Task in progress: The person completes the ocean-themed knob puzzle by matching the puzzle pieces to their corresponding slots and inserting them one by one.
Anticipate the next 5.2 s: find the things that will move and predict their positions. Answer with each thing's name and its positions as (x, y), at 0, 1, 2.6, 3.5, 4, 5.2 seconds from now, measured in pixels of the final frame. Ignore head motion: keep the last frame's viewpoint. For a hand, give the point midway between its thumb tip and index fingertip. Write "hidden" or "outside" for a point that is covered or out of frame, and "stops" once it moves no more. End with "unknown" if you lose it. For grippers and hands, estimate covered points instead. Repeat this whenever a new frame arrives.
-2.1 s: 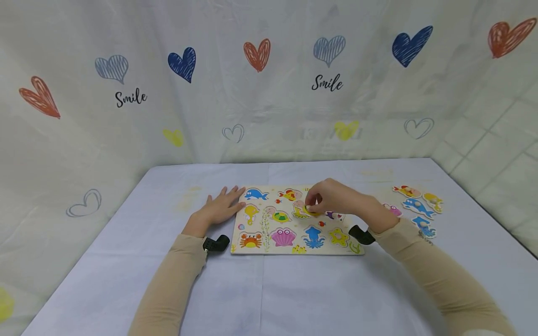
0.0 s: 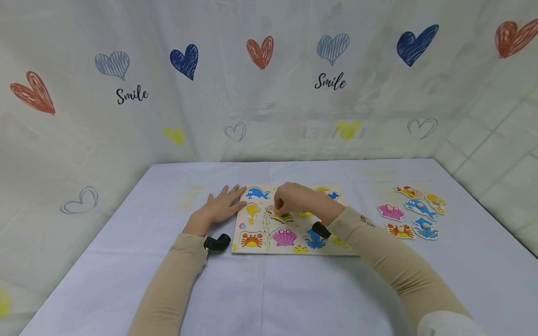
pink shell puzzle piece: (390, 212) (390, 212) (390, 212) (391, 212) (391, 211) (362, 208)
right hand: (284, 215) (286, 213) (379, 208) (398, 211) (398, 211) (366, 210)

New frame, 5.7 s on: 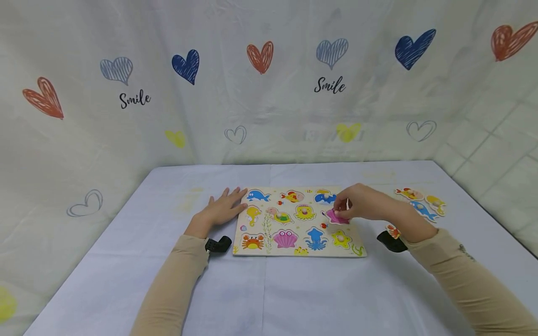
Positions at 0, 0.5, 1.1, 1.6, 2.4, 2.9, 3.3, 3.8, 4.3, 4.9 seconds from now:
pink shell puzzle piece: (338, 217) (315, 221) (292, 233) (286, 239) stops
right hand: (343, 218) (321, 224) (300, 234) (292, 238) (289, 240) (288, 240) (289, 238) (310, 221) (349, 219) (385, 223)

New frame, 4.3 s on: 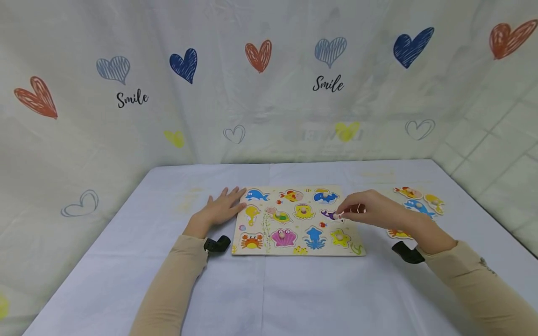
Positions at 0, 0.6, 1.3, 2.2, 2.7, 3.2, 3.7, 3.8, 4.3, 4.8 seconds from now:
orange crab puzzle piece: (399, 233) (399, 233) (400, 231) (397, 227) (380, 219) (345, 219) (311, 218) (305, 219) (280, 228) (260, 234)
right hand: (348, 219) (384, 221) (406, 231) (405, 229) (387, 222) (352, 223) (319, 223) (312, 224) (286, 232) (267, 238)

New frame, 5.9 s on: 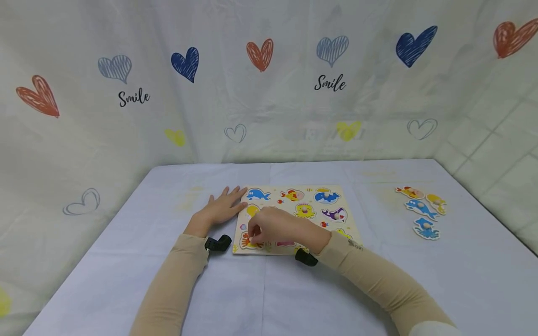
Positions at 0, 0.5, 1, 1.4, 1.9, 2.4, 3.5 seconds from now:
right hand: (257, 243) (257, 242) (257, 242) (258, 237) (277, 217) (321, 202) (400, 189)

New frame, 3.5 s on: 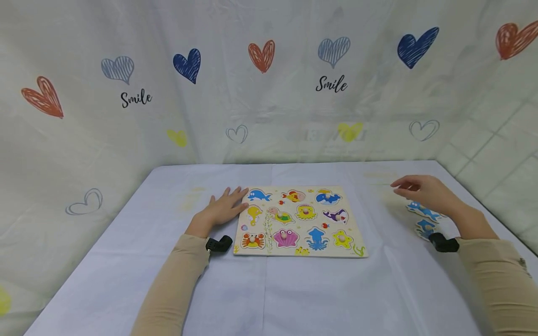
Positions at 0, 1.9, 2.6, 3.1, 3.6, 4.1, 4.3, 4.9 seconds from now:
blue shark puzzle piece: (423, 211) (417, 203) (383, 190) (360, 184) (339, 180) (317, 181) (306, 181) (281, 185)
right hand: (402, 190) (426, 201) (389, 188) (365, 182) (346, 178) (323, 180) (312, 180) (286, 184)

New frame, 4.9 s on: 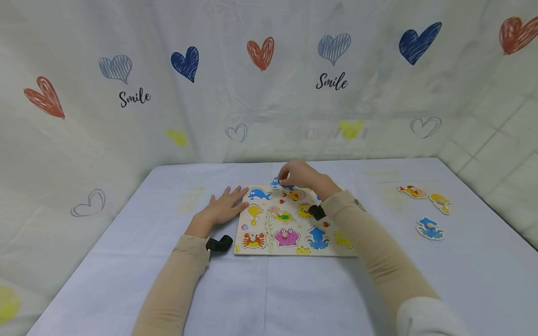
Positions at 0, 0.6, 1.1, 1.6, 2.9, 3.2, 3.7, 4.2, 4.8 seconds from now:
blue shark puzzle piece: (282, 184) (262, 192) stops
right hand: (286, 183) (268, 190) (263, 192) (262, 192) (263, 193) (263, 192) (266, 182) (281, 182) (321, 189)

